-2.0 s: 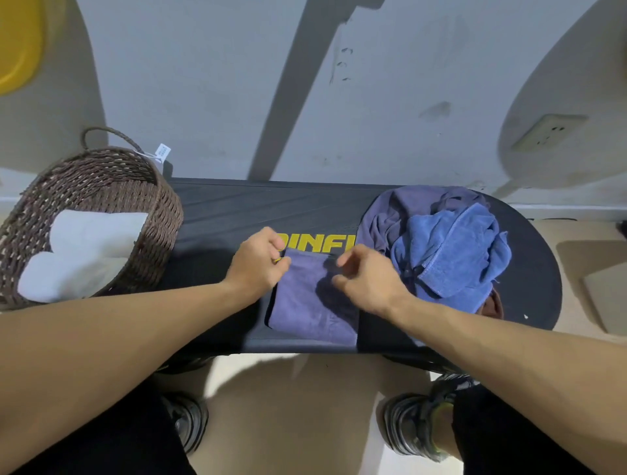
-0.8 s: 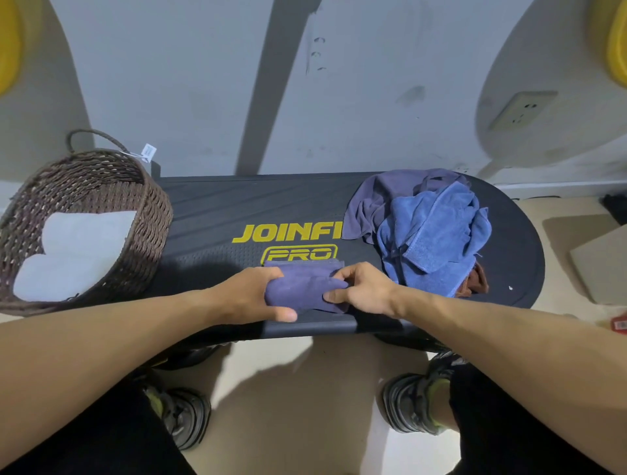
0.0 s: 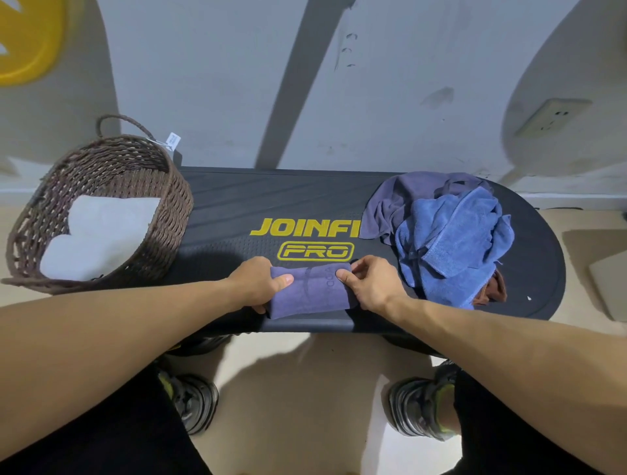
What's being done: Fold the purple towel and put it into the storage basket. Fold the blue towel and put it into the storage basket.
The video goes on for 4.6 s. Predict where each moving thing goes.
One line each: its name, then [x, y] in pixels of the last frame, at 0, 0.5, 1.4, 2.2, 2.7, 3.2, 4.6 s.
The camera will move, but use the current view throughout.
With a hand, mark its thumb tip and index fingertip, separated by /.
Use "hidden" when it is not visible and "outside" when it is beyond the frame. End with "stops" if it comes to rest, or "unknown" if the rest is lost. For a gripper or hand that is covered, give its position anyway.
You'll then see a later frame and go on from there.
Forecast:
small purple towel: [311, 291] [308, 290] [330, 253] [139, 186] [92, 161] [119, 179] [97, 180]
left hand: [290, 276]/[272, 284] [290, 284]/[273, 290] [325, 214]/[327, 214] [100, 135]/[110, 135] [58, 145]/[64, 144] [98, 167]/[97, 169] [100, 211]/[102, 198]
right hand: [339, 268]/[351, 271] [337, 265]/[351, 276] [292, 268]/[306, 245] [173, 200]/[177, 186] [128, 164]/[121, 148] [126, 157]/[119, 150] [135, 227]/[138, 211]

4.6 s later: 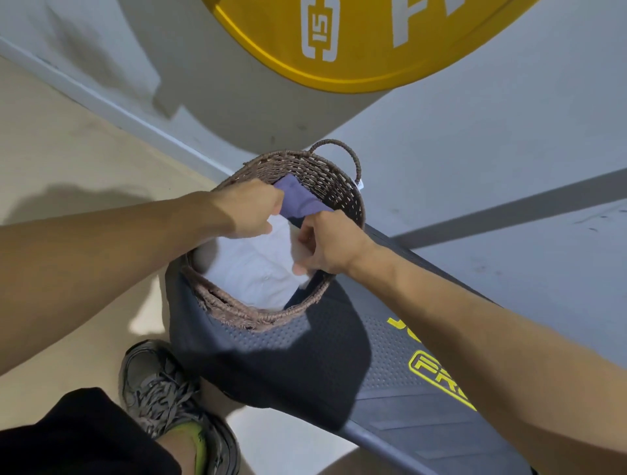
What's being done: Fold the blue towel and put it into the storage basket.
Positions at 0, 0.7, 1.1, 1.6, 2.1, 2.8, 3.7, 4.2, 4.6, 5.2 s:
small purple towel: [298, 200] [358, 232] stops
blue towel: [589, 437] [589, 437] [580, 470] outside [535, 437] [450, 408] [463, 366] [481, 402] [520, 440] [484, 414]
left hand: [268, 222]/[273, 208] [567, 379]/[553, 378] outside outside outside [443, 366]/[447, 358] [481, 328]/[458, 325] [397, 351]/[394, 338] outside/[606, 409] [610, 423]/[607, 408]
right hand: [300, 262]/[307, 244] outside outside outside outside/[619, 415] [560, 442]/[556, 387] [620, 427]/outside outside outside/[623, 451] outside/[600, 409]

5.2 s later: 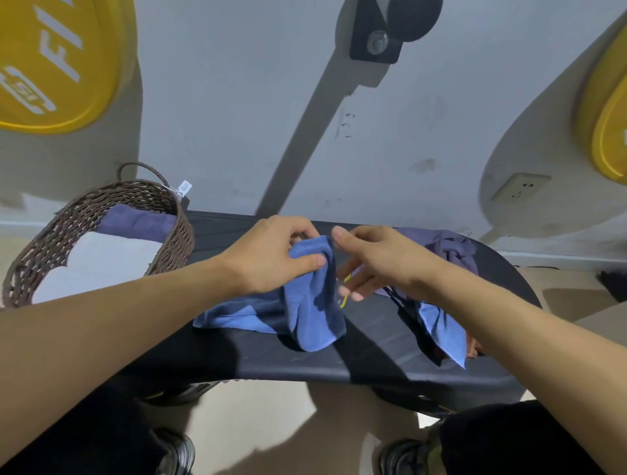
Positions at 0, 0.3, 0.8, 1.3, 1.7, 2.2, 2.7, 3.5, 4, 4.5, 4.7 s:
blue towel: [294, 302] [300, 300] [303, 284] [287, 299] [305, 276] [302, 285] [326, 268] [293, 317] [289, 308] [299, 295] [298, 293]
left hand: [323, 259]/[319, 251] [332, 257]/[332, 255] [315, 220]/[312, 222] [334, 236]/[323, 238] [299, 232]/[298, 240] [323, 227]/[324, 243] [300, 277]/[290, 278] [273, 313]/[266, 309] [242, 263]/[233, 258] [240, 226]/[240, 206] [237, 222]/[240, 207]
right hand: [330, 232]/[335, 255] [331, 254]/[335, 237] [340, 233]/[342, 215] [314, 257]/[321, 258] [351, 227]/[338, 226] [329, 243]/[326, 210] [385, 198]/[391, 198] [316, 339]/[326, 312] [341, 255]/[347, 257] [371, 243]/[371, 238] [370, 234]/[366, 228]

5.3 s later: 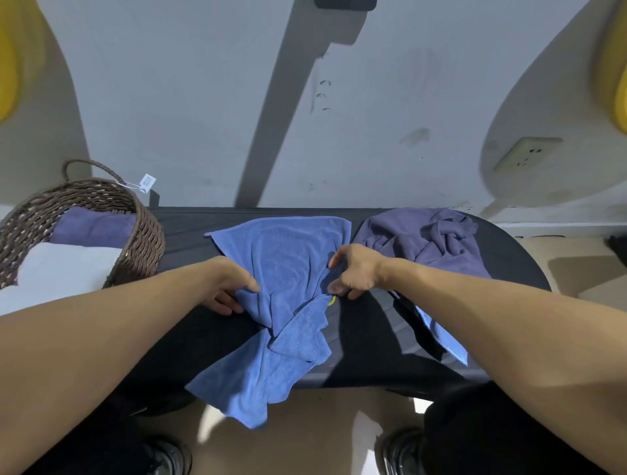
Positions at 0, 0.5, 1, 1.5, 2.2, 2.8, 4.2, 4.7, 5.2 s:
blue towel: [281, 299] [278, 302] [275, 295] [291, 296] [288, 302] [297, 314] [286, 307] [270, 307] [271, 305]
left hand: [256, 292]/[246, 289] [197, 279]/[202, 291] [263, 286]/[248, 291] [276, 269]/[267, 264] [257, 325]/[247, 322] [238, 344]/[224, 346] [222, 347]/[212, 348] [188, 338]/[175, 344] [241, 275]/[242, 238]
right hand: [332, 290]/[332, 272] [359, 274]/[359, 267] [277, 316]/[286, 288] [310, 317]/[335, 317] [331, 312]/[342, 305] [389, 327]/[397, 338] [225, 233]/[228, 223] [236, 224]/[234, 222] [343, 242]/[356, 236]

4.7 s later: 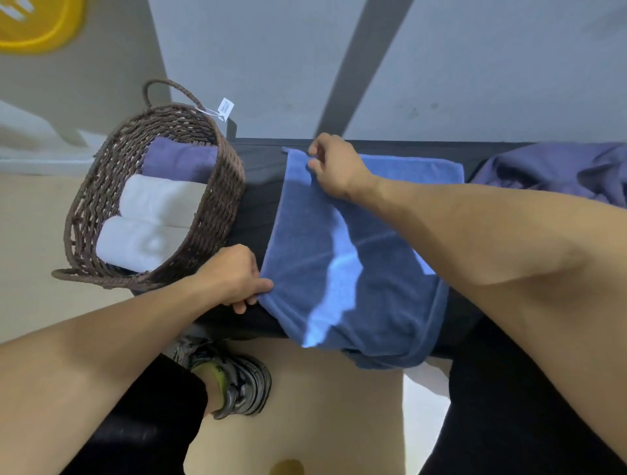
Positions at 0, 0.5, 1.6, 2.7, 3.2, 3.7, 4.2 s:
blue towel: [355, 260] [355, 257] [360, 255] [364, 269] [364, 308] [365, 294] [372, 279]
left hand: [271, 282]/[258, 287] [325, 221]/[325, 177] [357, 307]/[352, 275] [397, 348]/[394, 318] [425, 280]/[425, 287] [428, 224]/[411, 231] [387, 302]/[365, 296]
right hand: [320, 161]/[317, 158] [453, 189]/[473, 181] [431, 298]/[450, 304] [469, 365]/[457, 365] [438, 275]/[443, 282] [400, 275]/[421, 280] [440, 269]/[449, 256]

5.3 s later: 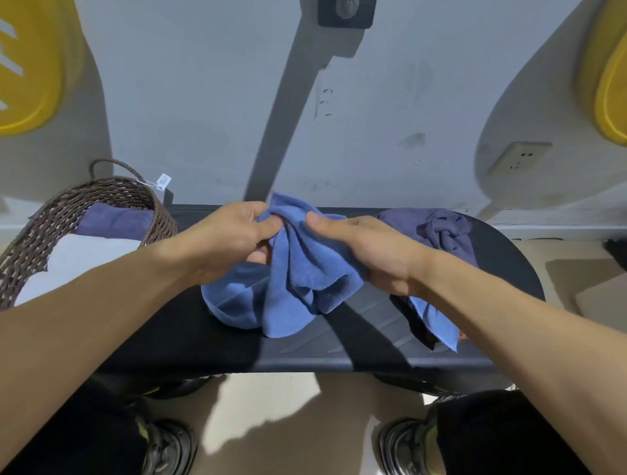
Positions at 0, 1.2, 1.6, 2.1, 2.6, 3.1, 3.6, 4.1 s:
blue towel: [286, 269] [284, 268] [282, 268] [284, 271] [281, 295] [267, 305] [251, 308] [241, 306]
left hand: [286, 220]/[295, 229] [236, 222]/[221, 214] [267, 300]/[237, 306] [274, 331]/[252, 332] [207, 356]/[198, 356] [206, 373]/[198, 375] [179, 370]/[176, 375] [171, 372]/[167, 385]
right hand: [308, 223]/[296, 244] [339, 242]/[337, 248] [321, 303]/[344, 287] [337, 304]/[347, 287] [369, 339]/[376, 334] [254, 255]/[248, 255] [205, 233]/[212, 234] [185, 236]/[193, 235]

